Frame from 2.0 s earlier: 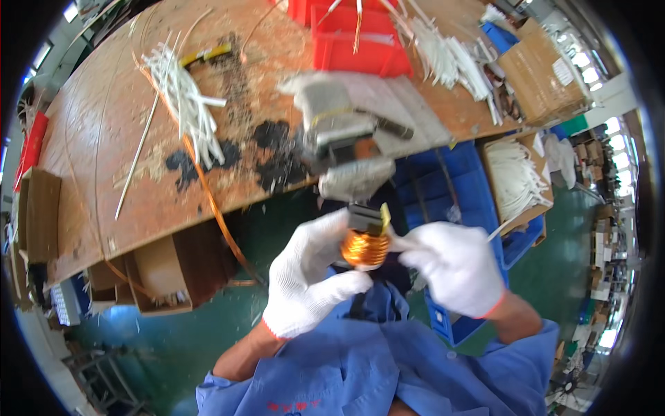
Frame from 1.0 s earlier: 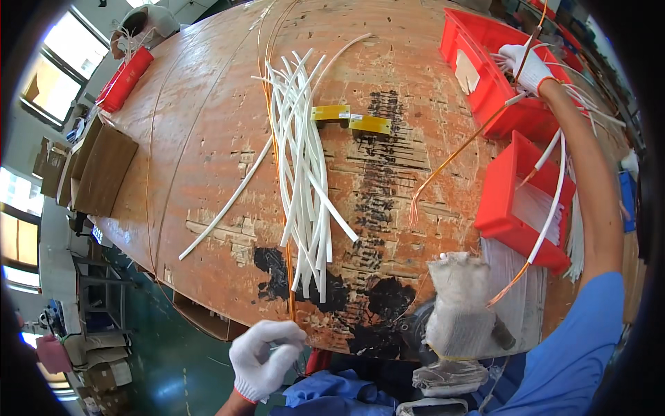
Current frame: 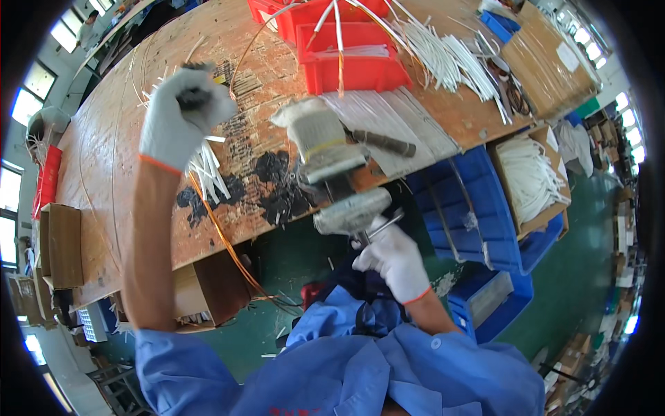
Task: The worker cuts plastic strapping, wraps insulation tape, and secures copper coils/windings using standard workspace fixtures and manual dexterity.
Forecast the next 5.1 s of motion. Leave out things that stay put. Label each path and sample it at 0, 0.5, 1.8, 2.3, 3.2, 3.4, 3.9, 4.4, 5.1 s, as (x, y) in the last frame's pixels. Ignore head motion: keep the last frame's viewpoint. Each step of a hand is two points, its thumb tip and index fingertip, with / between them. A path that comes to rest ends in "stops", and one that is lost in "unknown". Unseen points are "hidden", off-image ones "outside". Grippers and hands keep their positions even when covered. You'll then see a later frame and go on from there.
dark core with yellow end plates: (194, 92) (301, 168) (342, 167) (340, 182) stops
length of copper wire: hidden hidden hidden (239, 256) (226, 320) (251, 296) (301, 285) (281, 287) (322, 308)
metal vise handle: (380, 228) (316, 248) (334, 250) (325, 258) stops
left hand: (196, 76)/(209, 73) (323, 167)/(295, 117) (346, 186)/(327, 143) (209, 219)/(197, 215) (188, 287)/(193, 278) (143, 224)/(148, 217) (139, 202)/(146, 201) (142, 235)/(152, 230) (280, 294)/(293, 295)
right hand: (372, 244)/(364, 223) (322, 264)/(322, 233) (315, 266)/(307, 245) (259, 283)/(258, 272) (250, 354)/(242, 345) (369, 340)/(361, 336) (502, 318)/(501, 303) (452, 315)/(447, 314) (363, 322)/(357, 304)

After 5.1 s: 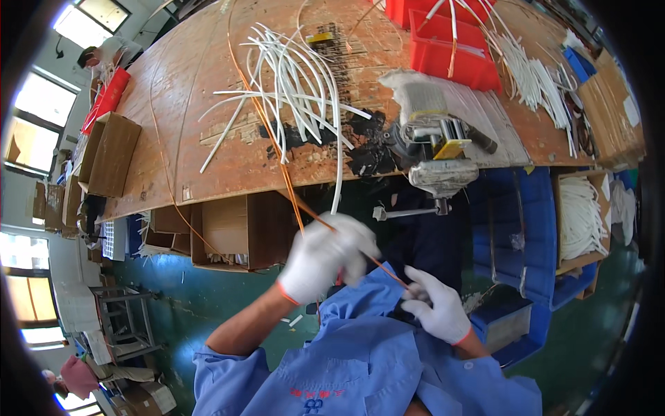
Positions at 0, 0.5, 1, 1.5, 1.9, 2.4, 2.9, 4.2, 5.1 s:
length of copper wire: (382, 266) (432, 263) (448, 286) (465, 259) (455, 280) (460, 274) (459, 281) (455, 280) (440, 286)
white insulating sleeve: (339, 156) (327, 150) (238, 232) (385, 275) (474, 293) (483, 246) (476, 277) (474, 275) (426, 233)
left hand: (355, 233)/(364, 240) (332, 188)/(339, 184) (392, 300)/(385, 283) (400, 233)/(399, 235) (430, 283)/(427, 269) (424, 249)/(414, 267) (412, 286)/(439, 261) (410, 283)/(433, 261) (403, 284)/(428, 259)
right hand: (409, 298)/(410, 277) (458, 303)/(445, 290) (478, 295)/(468, 286) (472, 272)/(473, 263) (461, 288)/(455, 279) (464, 283)/(468, 272) (468, 288)/(463, 279) (461, 288)/(461, 280) (444, 298)/(446, 281)

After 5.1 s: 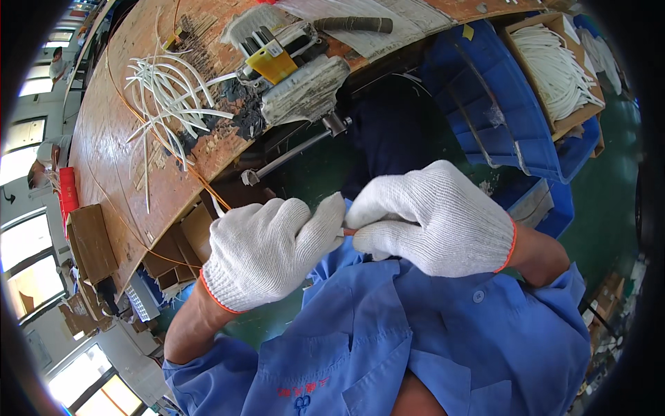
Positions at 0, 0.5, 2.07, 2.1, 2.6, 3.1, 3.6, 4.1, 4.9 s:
length of copper wire: (350, 232) (345, 230) (348, 253) (347, 252) (351, 244) (344, 222) (388, 230) (393, 231) (377, 233)
white insulating sleeve: (218, 208) (203, 211) (194, 256) (196, 256) (195, 251) (176, 247) (200, 213) (241, 212) (227, 234)
left hand: (322, 238)/(332, 200) (319, 237)/(319, 203) (327, 272)/(322, 255) (328, 272)/(323, 255) (321, 262)/(313, 251) (289, 246)/(278, 238) (331, 240)/(314, 236) (361, 243)/(356, 234) (346, 249)/(341, 242)
right hand: (360, 245)/(359, 220) (357, 252)/(352, 221) (355, 263)/(322, 221) (354, 263)/(320, 219) (365, 255)/(361, 234) (386, 233)/(376, 221) (413, 238)/(400, 227) (402, 234)/(394, 231) (386, 238)/(374, 229)

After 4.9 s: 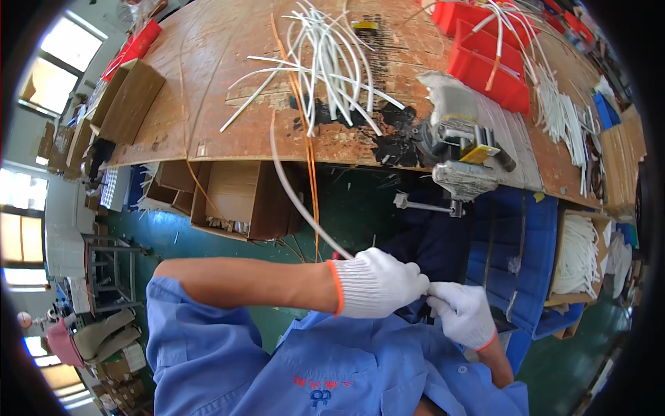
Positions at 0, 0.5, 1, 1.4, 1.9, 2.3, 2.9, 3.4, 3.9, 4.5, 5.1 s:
length of copper wire: (427, 294) (426, 254) (475, 125) (470, 162) (509, 157) (495, 150) (457, 155) (473, 171) (505, 192) (511, 178) (528, 180)
white insulating sleeve: (306, 215) (409, 254) (447, 138) (433, 242) (426, 237) (424, 247) (392, 274) (436, 231) (440, 228) (438, 225) (433, 233)
metal vise handle: (427, 206) (427, 206) (427, 206) (427, 206) (435, 212) (465, 214) stops
left hand: (398, 293)/(398, 285) (389, 263)/(405, 249) (444, 143)/(432, 141) (450, 164)/(435, 166) (449, 162)/(437, 159) (448, 180)/(447, 163) (450, 179)/(450, 165) (435, 177)/(441, 155) (443, 184)/(444, 162) (447, 181)/(450, 154) (445, 171)/(447, 142)
right hand: (429, 301)/(428, 291) (440, 265)/(447, 256) (500, 129)/(495, 124) (492, 185)/(490, 162) (458, 220)/(464, 213) (494, 167)/(501, 134) (490, 173)/(483, 155) (502, 168)/(498, 155) (513, 80)/(512, 80) (514, 79)/(516, 80) (601, 123)/(596, 117)

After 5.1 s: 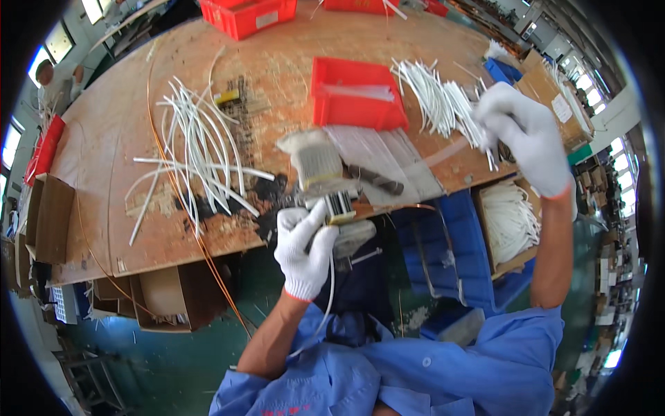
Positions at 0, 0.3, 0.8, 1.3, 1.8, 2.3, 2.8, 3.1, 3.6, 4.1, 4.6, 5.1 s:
length of copper wire: (416, 206) (402, 205) (379, 204) (419, 221) (332, 218) (342, 241) (375, 227) (364, 227) (341, 228) (361, 241) (376, 224) (338, 218)
white insulating sleeve: (331, 291) (331, 293) (332, 298) (315, 315) (317, 314) (319, 312) (335, 295) (338, 303) (306, 325) (328, 303) (329, 300) (329, 297)
translucent plastic cable tie: (447, 153) (359, 240) (342, 263) (364, 215) (371, 245) (351, 231) (350, 266) (351, 275) (358, 213) (344, 265) (341, 283) (339, 284)
left hand: (327, 230)/(320, 204) (351, 242)/(323, 202) (338, 229)/(323, 201) (345, 228)/(328, 203) (365, 249)/(293, 204) (338, 229)/(325, 202) (342, 228)/(334, 196) (344, 232)/(317, 199) (362, 229)/(332, 196) (373, 234)/(341, 195) (370, 230)/(340, 195) (359, 222)/(338, 200)
right hand: (485, 120)/(478, 117) (367, 208)/(352, 193) (351, 217)/(356, 161) (337, 272)/(341, 257) (342, 196)/(345, 195) (353, 291)/(352, 275) (388, 257)/(390, 248) (319, 219)/(331, 210) (337, 279)/(336, 264) (383, 306)/(377, 292) (392, 266)/(397, 258) (373, 206)/(375, 209)

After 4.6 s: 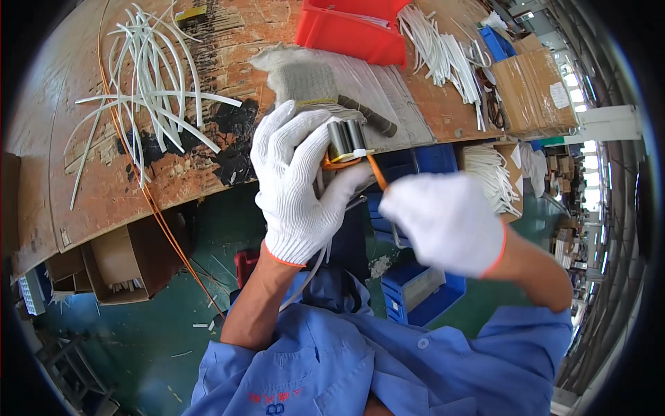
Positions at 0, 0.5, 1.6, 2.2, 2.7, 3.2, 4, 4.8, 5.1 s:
length of copper wire: (374, 168) (325, 158) hidden (341, 165) (336, 159) (326, 158) (339, 158) (319, 150) (332, 153)
white insulating sleeve: (315, 268) (314, 263) (314, 272) (309, 277) (316, 264) (315, 265) (315, 269) (296, 303) (317, 271)
translucent plastic cable tie: (329, 244) (326, 245) (332, 249) (342, 151) (330, 238) (325, 234) (331, 236) stops
left hand: (364, 176)/(332, 127) (351, 165)/(327, 134) (356, 172)/(326, 137) (360, 177)/(324, 122) (357, 168)/(315, 132) (348, 164)/(303, 138) (358, 175)/(315, 137) (352, 173)/(306, 143) (345, 167)/(303, 140)
right hand: (395, 224)/(398, 213) (376, 145)/(375, 149) (294, 172)/(298, 149) (357, 252)/(357, 241) (389, 173)/(392, 184) (331, 121)/(332, 108) (381, 254)/(383, 244) (298, 222)/(299, 196) (362, 142)/(374, 159)

